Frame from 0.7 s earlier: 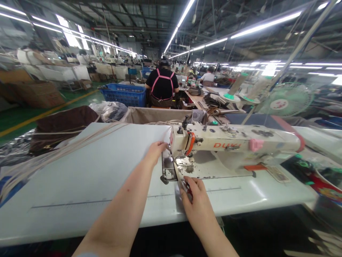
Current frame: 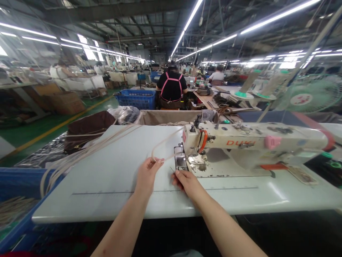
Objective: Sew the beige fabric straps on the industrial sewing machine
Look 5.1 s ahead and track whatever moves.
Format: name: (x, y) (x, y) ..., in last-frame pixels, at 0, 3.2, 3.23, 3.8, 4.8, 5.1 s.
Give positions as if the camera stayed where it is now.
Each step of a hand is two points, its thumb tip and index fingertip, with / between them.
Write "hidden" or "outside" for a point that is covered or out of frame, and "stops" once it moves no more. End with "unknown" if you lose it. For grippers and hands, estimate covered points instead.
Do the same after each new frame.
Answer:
beige fabric strap: hidden (184, 151) (184, 152) (185, 155) (189, 166) (187, 161)
gray fabric piece: (216, 157) (216, 157) (216, 157) (216, 157) (221, 156) (216, 170)
left hand: (161, 160)/(159, 161) outside/(2, 211) outside/(7, 208) (158, 174)/(164, 169) (190, 182)/(191, 172) (195, 184)/(191, 169)
right hand: (173, 168)/(171, 177) (193, 183)/(188, 176) (193, 183)/(189, 175) (195, 186)/(191, 174) (215, 159)/(211, 154) (220, 177)/(216, 170)

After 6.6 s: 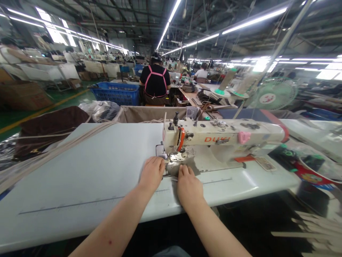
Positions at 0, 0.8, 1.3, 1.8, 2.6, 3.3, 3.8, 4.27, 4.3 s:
beige fabric strap: (164, 146) (166, 150) (167, 153) (167, 156) (166, 153) (164, 148) (163, 145) stops
gray fabric piece: (182, 167) (200, 158) (206, 154) (200, 156) stops
left hand: (162, 161)/(164, 165) (162, 170)/(170, 166) (162, 170)/(171, 168) (162, 172)/(171, 170) (160, 170)/(169, 161) (161, 156)/(166, 154) (165, 154)/(168, 150) (162, 156)/(164, 156) (162, 156)/(164, 156)
right hand: (184, 176)/(179, 165) (204, 164)/(195, 162) (213, 159)/(202, 154) (208, 175)/(202, 172) (208, 175)/(203, 173) stops

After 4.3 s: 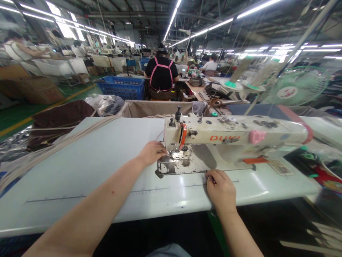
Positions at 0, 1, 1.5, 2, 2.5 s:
beige fabric strap: (164, 141) (160, 143) (160, 143) (146, 154) (138, 161)
small red thread snips: (213, 180) (212, 179) (211, 179) (212, 179) (242, 223)
left hand: (164, 153)/(166, 153) (169, 165)/(169, 166) (170, 172)/(171, 172) (176, 194)/(177, 177) (177, 188)/(175, 182)
right hand: (212, 177)/(208, 176) (212, 177)/(207, 176) (212, 178)/(208, 177) (213, 178)/(208, 176) (255, 225)/(241, 217)

